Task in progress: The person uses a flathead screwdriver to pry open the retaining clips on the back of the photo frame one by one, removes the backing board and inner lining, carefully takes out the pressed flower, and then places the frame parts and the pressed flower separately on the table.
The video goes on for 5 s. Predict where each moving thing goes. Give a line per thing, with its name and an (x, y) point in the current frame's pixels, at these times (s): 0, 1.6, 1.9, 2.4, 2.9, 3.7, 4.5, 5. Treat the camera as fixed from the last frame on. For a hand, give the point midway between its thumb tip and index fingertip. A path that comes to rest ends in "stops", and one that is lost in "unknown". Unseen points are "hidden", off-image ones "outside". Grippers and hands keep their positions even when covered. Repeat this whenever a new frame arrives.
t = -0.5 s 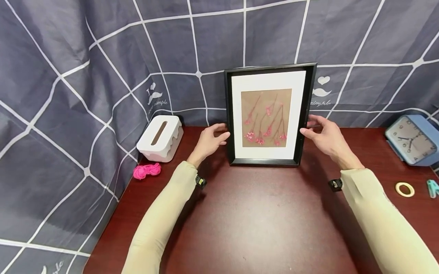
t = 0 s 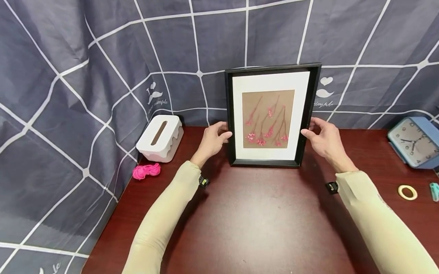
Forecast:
black photo frame: (269, 119) (274, 183) (271, 195) stops
left hand: (233, 129) (227, 173) (228, 181) (231, 189) (235, 190) (236, 192) (233, 218) (233, 219)
right hand: (306, 126) (316, 185) (319, 195) (313, 196) stops

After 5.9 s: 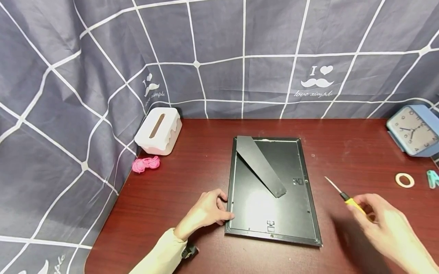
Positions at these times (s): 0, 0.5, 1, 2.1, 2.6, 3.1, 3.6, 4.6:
yellow-handled flathead screwdriver: (350, 202) (289, 197) (261, 203) (255, 199) (254, 200) (253, 200) (252, 199) (262, 199)
left hand: (233, 209) (232, 209) (232, 207) (232, 204) (231, 203) (231, 203) (231, 204) (230, 175)
right hand: (353, 204) (292, 203) (264, 207) (255, 202) (254, 202) (255, 203) (254, 203) (260, 202)

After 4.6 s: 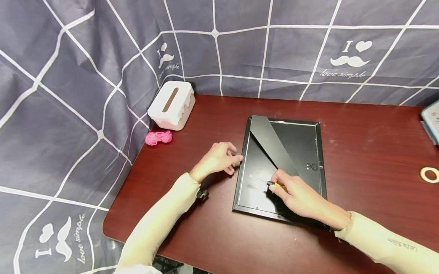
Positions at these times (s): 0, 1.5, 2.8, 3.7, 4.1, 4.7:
black photo frame: (283, 168) (300, 182) (300, 182) (304, 185) (306, 191) (308, 194)
yellow-handled flathead screwdriver: (275, 184) (265, 176) (261, 174) (283, 160) (283, 162) (279, 168)
left hand: (243, 158) (259, 181) (247, 148) (242, 164) (239, 187) (251, 169)
right hand: (273, 187) (268, 175) (265, 176) (281, 161) (281, 162) (279, 168)

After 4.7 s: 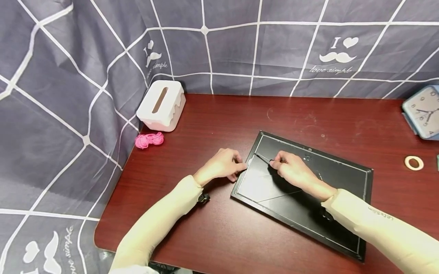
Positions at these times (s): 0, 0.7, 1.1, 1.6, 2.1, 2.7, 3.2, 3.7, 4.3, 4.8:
black photo frame: (304, 189) (304, 172) stops
yellow-handled flathead screwdriver: (274, 164) (271, 169) (270, 169) (269, 169) (265, 172) (262, 175) (260, 175) (258, 177) (260, 174) (273, 172)
left hand: (246, 168) (250, 171) (251, 171) (251, 171) (250, 170) (250, 170) (252, 171) (252, 171) (250, 170) (257, 139)
right hand: (274, 165) (271, 169) (270, 170) (269, 168) (266, 173) (263, 176) (263, 177) (262, 181) (260, 177) (271, 170)

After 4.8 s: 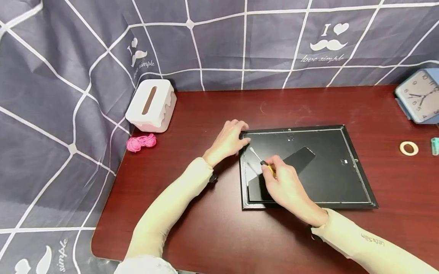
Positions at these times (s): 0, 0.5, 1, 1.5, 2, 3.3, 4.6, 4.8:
yellow-handled flathead screwdriver: (268, 167) (290, 161) (296, 157) (295, 156) (294, 153) (274, 154) (267, 157) (265, 160)
left hand: (251, 134) (257, 135) (247, 145) (242, 161) (247, 177) (258, 155) (258, 152) (258, 151)
right hand: (266, 166) (286, 161) (292, 157) (291, 156) (287, 155) (273, 154) (270, 158) (270, 162)

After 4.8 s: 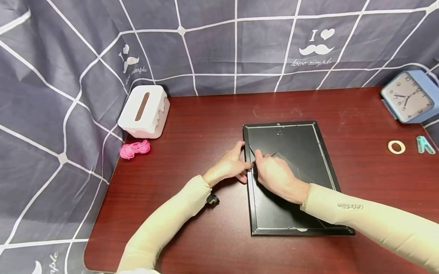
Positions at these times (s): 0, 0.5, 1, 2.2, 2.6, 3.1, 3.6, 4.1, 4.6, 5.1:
black photo frame: (292, 174) (292, 174) (292, 174) (291, 180) (295, 183) (302, 184) (304, 174) (302, 170) stops
yellow-handled flathead screwdriver: (259, 163) (262, 160) (259, 162) (280, 162) (284, 161) (276, 164) (267, 167) (263, 170) (262, 171) (259, 172)
left hand: (251, 154) (252, 154) (253, 154) (259, 131) (244, 144) (239, 167) (247, 182) (249, 178) (248, 168) (249, 168)
right hand: (264, 165) (265, 160) (265, 164) (280, 161) (282, 162) (272, 163) (265, 168) (262, 171) (261, 171) (259, 173)

